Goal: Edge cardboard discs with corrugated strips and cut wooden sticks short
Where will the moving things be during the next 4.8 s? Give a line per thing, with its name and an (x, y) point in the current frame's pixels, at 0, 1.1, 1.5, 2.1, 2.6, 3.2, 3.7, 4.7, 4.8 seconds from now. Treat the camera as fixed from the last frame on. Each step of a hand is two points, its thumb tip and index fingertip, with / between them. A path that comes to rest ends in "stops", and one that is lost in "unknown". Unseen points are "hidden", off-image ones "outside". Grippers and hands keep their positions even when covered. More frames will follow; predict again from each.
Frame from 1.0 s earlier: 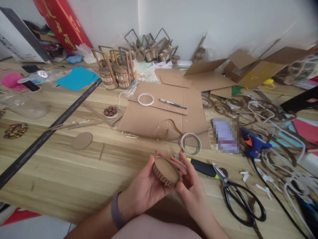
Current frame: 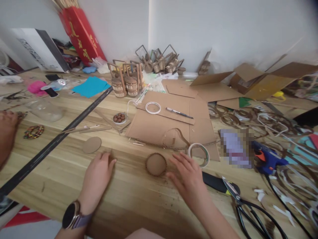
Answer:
long corrugated cardboard strip: (169, 147) (173, 142) (182, 155) (190, 207) (194, 217) (200, 213) (199, 232) (216, 204) (214, 201)
left hand: (112, 158)/(111, 158) (122, 161)/(126, 153) (161, 196)/(165, 202) (145, 174)/(151, 169) (151, 196)/(151, 198) (155, 200)/(156, 205) (149, 200)/(150, 205) (147, 196)/(156, 202) (148, 195)/(156, 202)
right hand: (168, 170)/(169, 158) (195, 143)/(190, 143) (195, 164)/(191, 162) (200, 212)/(195, 216) (202, 221)/(198, 228) (204, 219)/(197, 215) outside (291, 226)/(285, 222) (260, 205)/(255, 202)

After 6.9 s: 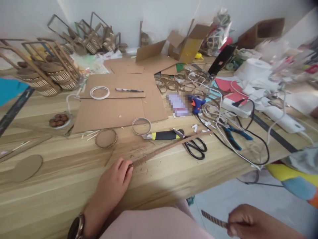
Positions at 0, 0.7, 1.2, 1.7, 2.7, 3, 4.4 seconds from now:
long corrugated cardboard strip: (164, 149) (167, 149) (174, 147) (173, 148) (163, 165) (162, 164) (161, 163)
short corrugated cardboard strip: hidden (188, 130) (180, 89) (164, 83) hidden hidden (159, 92)
left hand: (129, 167)/(131, 166) (130, 168)/(134, 167) (131, 167)/(135, 167) (131, 167)/(136, 166) (124, 167)/(131, 166) (126, 170)/(134, 171) (129, 171)/(132, 167)

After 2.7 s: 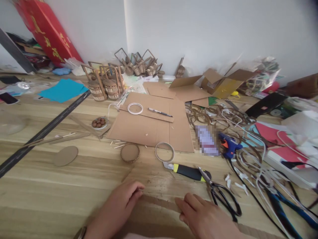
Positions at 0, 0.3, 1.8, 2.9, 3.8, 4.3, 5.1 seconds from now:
long corrugated cardboard strip: (176, 206) (175, 204) (174, 202) (151, 195) (175, 205) (214, 223) (214, 223)
short corrugated cardboard strip: hidden hidden (192, 124) (99, 156) stops
double-sided tape roll with green-printed core: (164, 152) (164, 152) (164, 152) (164, 152) (163, 159) (155, 179) (164, 206)
left hand: (138, 190)/(144, 193) (138, 194)/(145, 199) (139, 196)/(144, 193) (133, 185)/(135, 178) (137, 187)/(141, 188) (149, 196)/(152, 186) (148, 207)/(155, 198)
right hand: (181, 206)/(177, 205) (183, 211)/(173, 199) (191, 122)/(187, 119) (155, 197)/(151, 198) (169, 170)/(167, 172) (155, 195)/(148, 194) (168, 215)/(168, 223)

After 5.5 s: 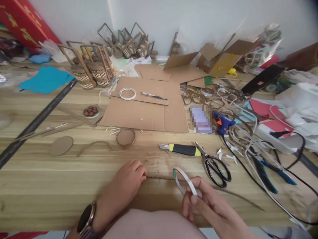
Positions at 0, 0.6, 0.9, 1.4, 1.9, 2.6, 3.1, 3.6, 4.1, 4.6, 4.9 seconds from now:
long corrugated cardboard strip: (181, 180) (182, 112) (151, 132) (174, 180) (174, 173) (158, 172) (187, 170) (172, 170) (169, 169) stops
double-sided tape roll with green-printed core: (185, 185) (217, 155) (173, 150) (181, 154) (187, 158) (161, 179) (153, 187) (139, 189) stops
left hand: (142, 175)/(143, 180) (147, 172)/(146, 176) (160, 182)/(159, 185) (134, 175)/(138, 173) (139, 174)/(145, 173) (140, 182)/(146, 182) (119, 174)/(125, 172) (117, 177)/(124, 173) (117, 178)/(123, 174) stops
right hand: (192, 189)/(187, 196) (197, 160)/(206, 158) (163, 158)/(166, 155) unknown

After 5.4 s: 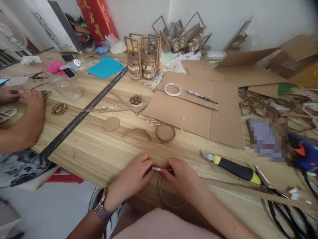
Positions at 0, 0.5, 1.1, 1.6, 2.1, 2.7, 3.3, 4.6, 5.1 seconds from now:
long corrugated cardboard strip: (216, 185) (216, 184) (225, 187) (186, 175) (187, 176) (184, 176) (184, 176) (213, 185) (213, 183)
double-sided tape roll with green-printed core: (173, 191) (173, 191) (186, 190) (212, 197) (213, 199) (213, 197) (213, 198) (248, 210) (248, 211)
left hand: (151, 169)/(157, 169) (154, 165)/(156, 170) (154, 165)/(155, 171) (153, 165)/(155, 171) (153, 165)/(154, 170) (153, 166)/(155, 170) (173, 182)/(177, 178) (179, 179)/(186, 181) (179, 179)/(186, 180)
right hand: (164, 169)/(164, 173) (164, 169)/(164, 173) (175, 169)/(176, 176) (193, 177)/(196, 184) (193, 177)/(194, 183) (193, 177)/(193, 180) (191, 177)/(191, 180) (219, 184)/(223, 192) (222, 182)/(223, 190)

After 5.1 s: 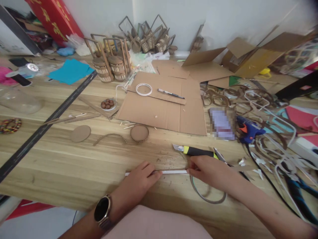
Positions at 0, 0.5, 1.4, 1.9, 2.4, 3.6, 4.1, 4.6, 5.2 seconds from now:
long corrugated cardboard strip: (183, 171) (182, 171) (184, 173) (185, 172) (182, 173) (172, 174) (170, 175) (189, 173) (196, 172)
double-sided tape roll with green-printed core: (208, 188) (207, 187) (209, 188) (212, 188) (211, 187) (209, 178) stops
left hand: (154, 176)/(161, 174) (159, 179)/(163, 174) (173, 180)/(179, 174) (174, 180)/(183, 173) (138, 156)/(145, 151) (125, 184)/(129, 178) (144, 182)/(148, 180) (166, 180)/(173, 170) (169, 183)/(175, 179)
right hand: (191, 168)/(193, 175) (190, 168)/(192, 173) (192, 171)/(192, 176) (191, 171)/(196, 176) (192, 168)/(198, 175) (168, 176)/(161, 179) (165, 175)/(161, 180) (167, 174)/(166, 182) (170, 178)/(167, 172)

